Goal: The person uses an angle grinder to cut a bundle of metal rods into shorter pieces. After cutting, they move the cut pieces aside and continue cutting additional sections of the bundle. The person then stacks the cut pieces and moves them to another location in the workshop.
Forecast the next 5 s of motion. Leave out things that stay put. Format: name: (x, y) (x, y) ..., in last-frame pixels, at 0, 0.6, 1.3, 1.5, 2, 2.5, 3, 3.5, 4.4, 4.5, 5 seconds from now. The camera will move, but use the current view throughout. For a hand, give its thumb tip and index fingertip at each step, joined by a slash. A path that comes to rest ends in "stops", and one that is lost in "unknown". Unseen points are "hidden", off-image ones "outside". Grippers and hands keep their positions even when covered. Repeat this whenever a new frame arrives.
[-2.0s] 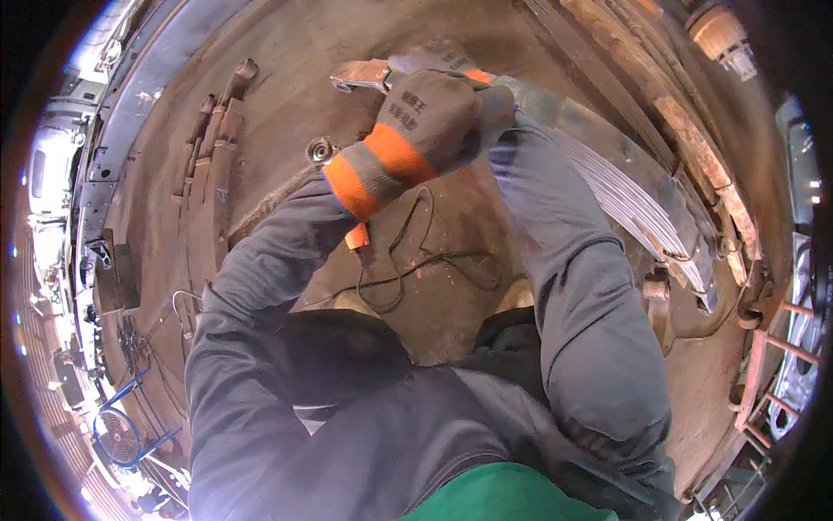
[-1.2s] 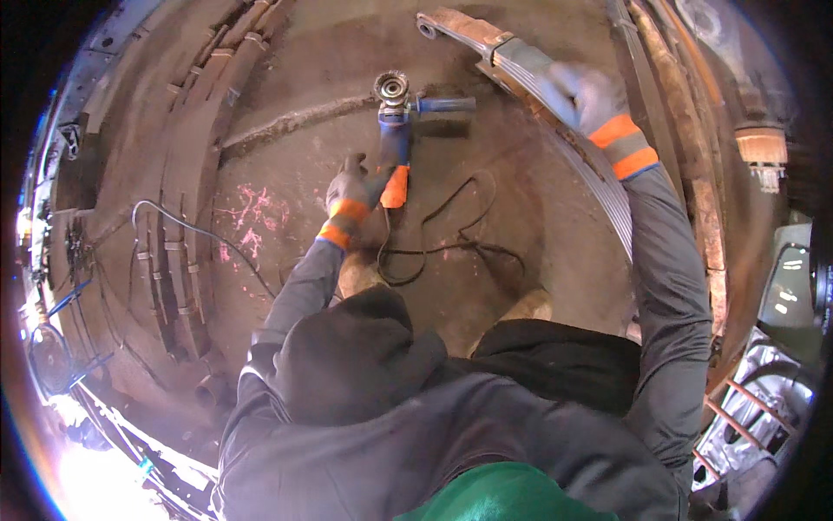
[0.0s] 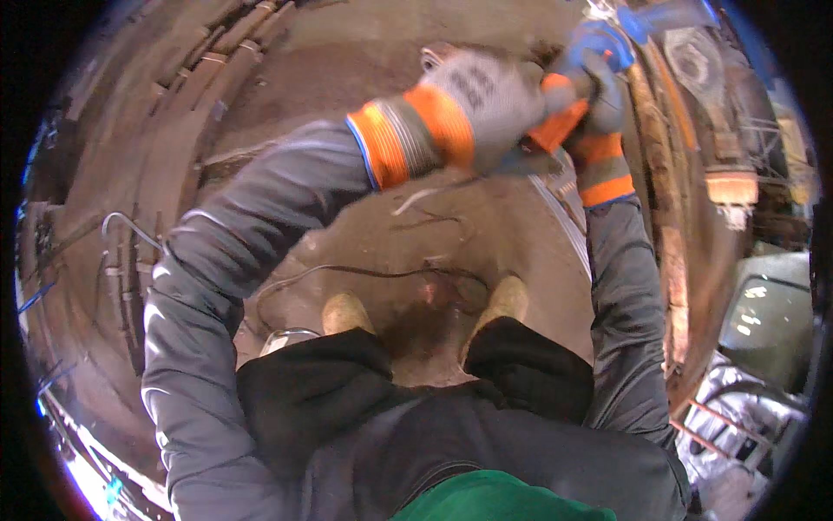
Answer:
blue and orange angle grinder: (582, 68) (574, 97) (551, 97) (542, 87) (530, 92) (535, 84) (538, 86) (535, 87) (544, 83) (538, 81) (536, 80)
left hand: (541, 156)/(568, 101) (543, 175)/(570, 161) (479, 85)/(473, 75) (472, 85)/(465, 76) (462, 91)/(457, 80) (464, 83)/(454, 78) (464, 92)/(448, 86) (459, 88)/(443, 82) (472, 82)/(466, 74) (466, 85)/(457, 79) (469, 82)/(458, 74)
right hand: (588, 52)/(564, 46) (546, 104)/(541, 101) (528, 117)/(533, 107) (525, 111)/(539, 103) (515, 116)/(532, 104) (523, 108)/(532, 100) (529, 113)/(535, 100) (525, 110)/(531, 97) (531, 107)/(539, 92) (526, 108)/(534, 97) (527, 103)/(533, 89)

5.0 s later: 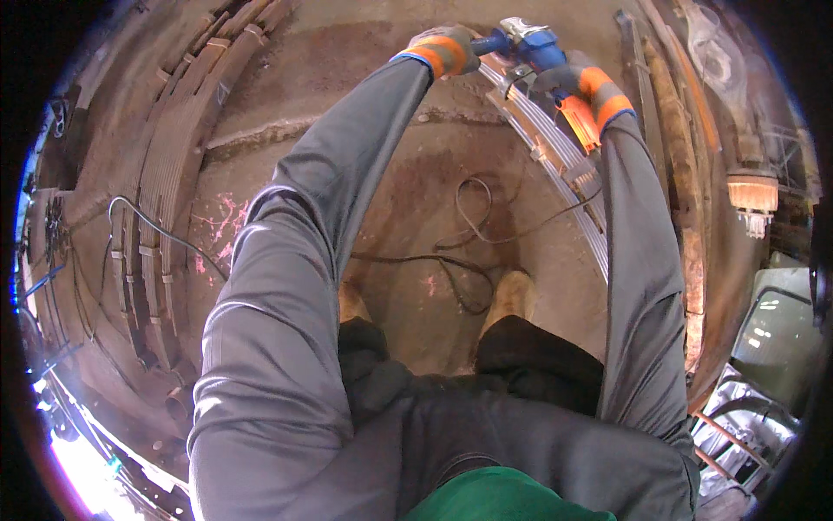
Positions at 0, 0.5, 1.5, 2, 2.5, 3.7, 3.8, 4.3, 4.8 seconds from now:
blue and orange angle grinder: (551, 61) (536, 61) (516, 46) (518, 39) (524, 47) (538, 73) (538, 74) (547, 59) (554, 58)
left hand: (479, 61)/(467, 54) (458, 74)/(443, 68) (450, 60)/(436, 55) (451, 49)/(438, 50) (454, 58)/(451, 51) (467, 90)/(445, 86) (464, 93)/(440, 89) (473, 64)/(461, 56) (483, 58)/(483, 50)
right hand: (542, 86)/(549, 73) (531, 86)/(536, 76) (510, 71)/(518, 59) (513, 64)/(518, 51) (517, 75)/(524, 61) (533, 101)/(534, 83) (533, 104)/(534, 85) (538, 82)/(542, 69) (544, 82)/(552, 70)

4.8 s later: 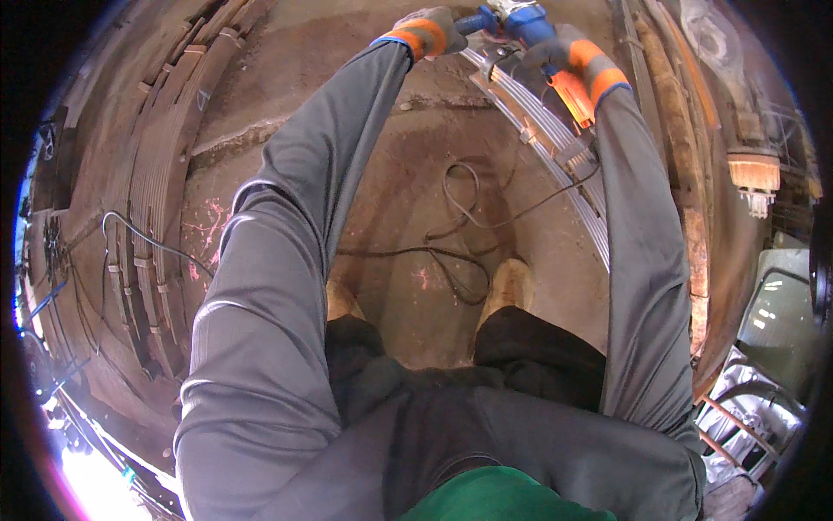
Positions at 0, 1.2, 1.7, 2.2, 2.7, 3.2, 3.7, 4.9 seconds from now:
blue and orange angle grinder: (539, 35) (512, 31) (514, 23) (532, 26) (540, 36) (507, 20) (522, 22) (488, 26)
left hand: (463, 40)/(463, 32) (431, 39)/(422, 35) (442, 32)/(435, 30) (445, 27)/(441, 28) (460, 34)/(453, 31) (428, 26)/(422, 26) (442, 20)/(435, 18) (404, 36)/(398, 32)
right hand: (531, 61)/(538, 49) (500, 58)/(509, 49) (503, 46)/(514, 37) (513, 50)/(529, 44) (528, 60)/(542, 48) (495, 44)/(504, 34) (508, 45)/(519, 34) (478, 51)/(484, 37)

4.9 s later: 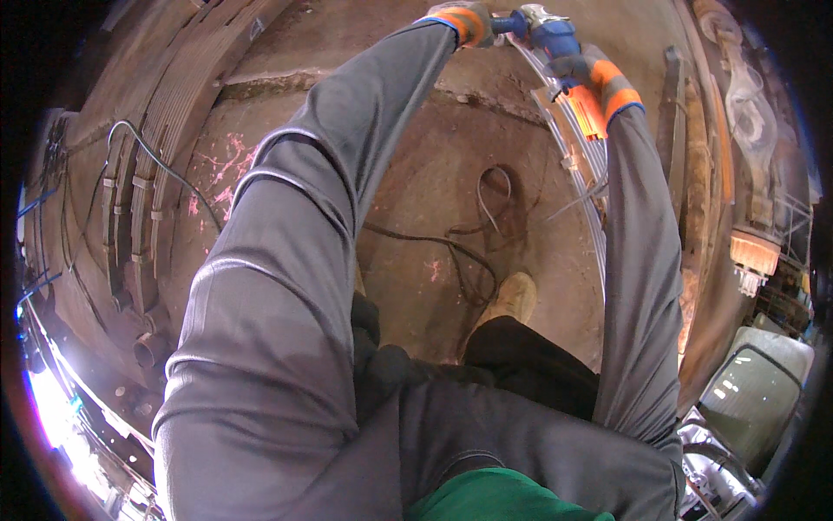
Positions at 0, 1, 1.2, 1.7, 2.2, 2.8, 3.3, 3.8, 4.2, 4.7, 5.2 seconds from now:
blue and orange angle grinder: (565, 51) (564, 46) (574, 50) (559, 35) (555, 28) (557, 18) (577, 35) (548, 12) (581, 38) (544, 17) (567, 37)
left hand: (483, 32)/(477, 27) (487, 29)/(478, 22) (496, 19)/(488, 14) (466, 21)/(467, 20) (475, 20)/(468, 24) (482, 13)/(469, 13) (504, 24)/(497, 20) (472, 8)/(468, 6) (502, 25)/(495, 23) (470, 1)/outside (489, 29)/(475, 25)
right hand: (549, 70)/(555, 58) (546, 65)/(554, 63) (549, 64)/(556, 64) (540, 53)/(552, 55) (540, 50)/(552, 49) (541, 35)/(554, 39) (563, 53)/(575, 57) (537, 29)/(549, 33) (568, 53)/(578, 57) (531, 32)/(537, 31) (551, 53)/(561, 53)

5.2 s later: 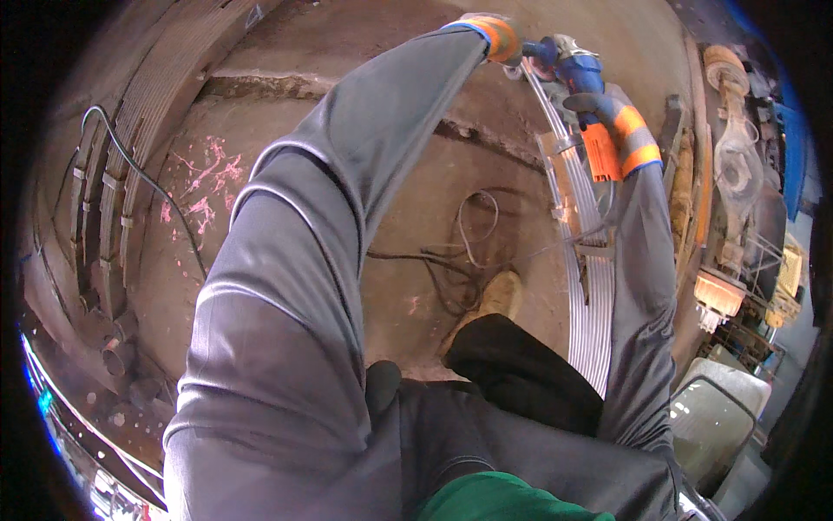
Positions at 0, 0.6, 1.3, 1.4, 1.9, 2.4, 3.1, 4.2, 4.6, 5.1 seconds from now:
blue and orange angle grinder: (587, 87) (550, 47) (569, 46) (566, 48) (596, 79) (547, 76) (504, 100) (497, 103) (499, 90) (489, 50)
left hand: (507, 60)/(493, 52) (470, 29)/(473, 23) (494, 26)/(495, 19) (494, 28)/(495, 21) (527, 39)/(524, 31) (470, 39)/(464, 33) (443, 87)/(437, 76) (445, 94)/(429, 81) (447, 86)/(431, 76) (443, 66)/(426, 58)
right hand: (568, 102)/(577, 101) (533, 64)/(541, 61) (559, 61)/(565, 63) (555, 61)/(562, 61) (579, 92)/(586, 94) (523, 89)/(532, 84) (496, 122)/(511, 109) (490, 121)/(524, 107) (499, 111)/(523, 93) (500, 75)/(510, 66)

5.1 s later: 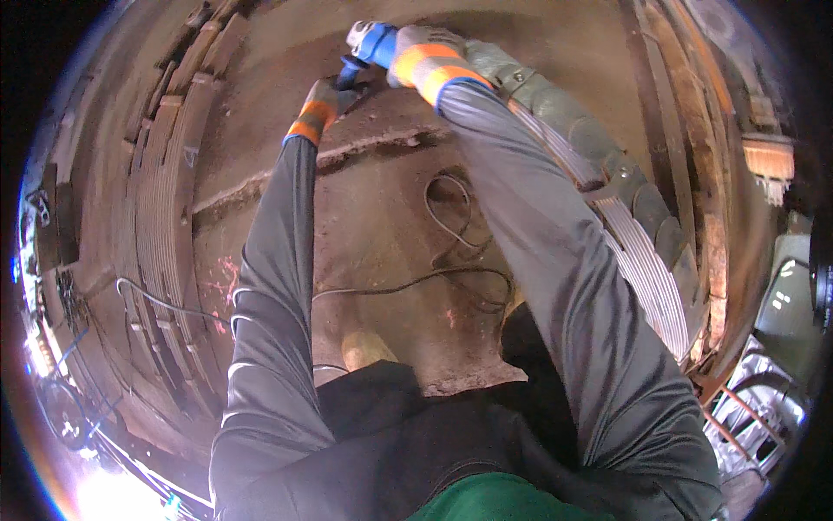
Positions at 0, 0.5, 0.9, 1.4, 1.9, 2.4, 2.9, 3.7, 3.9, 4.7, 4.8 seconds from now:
blue and orange angle grinder: (388, 51) (417, 96) (482, 174) (497, 200) (476, 179) (478, 185) (484, 188) (492, 190) (490, 186) (497, 221) (497, 213)
left hand: (365, 90)/(351, 90) (373, 113)/(362, 104) (413, 144)/(409, 131) (448, 157)/(448, 151) (439, 129)/(433, 127) (475, 143)/(460, 131) (496, 142)/(486, 136) (502, 140)/(487, 135) (500, 146)/(488, 136) (504, 184)/(505, 179) (495, 175)/(494, 169)
right hand: (402, 73)/(409, 56) (418, 124)/(433, 98) (447, 187)/(474, 168) (472, 196)/(484, 200) (439, 176)/(448, 177) (438, 186)/(443, 185) (446, 192)/(441, 185) (459, 195)/(458, 196) (455, 190)/(455, 192) (460, 229)/(469, 210) (472, 209)/(473, 198)

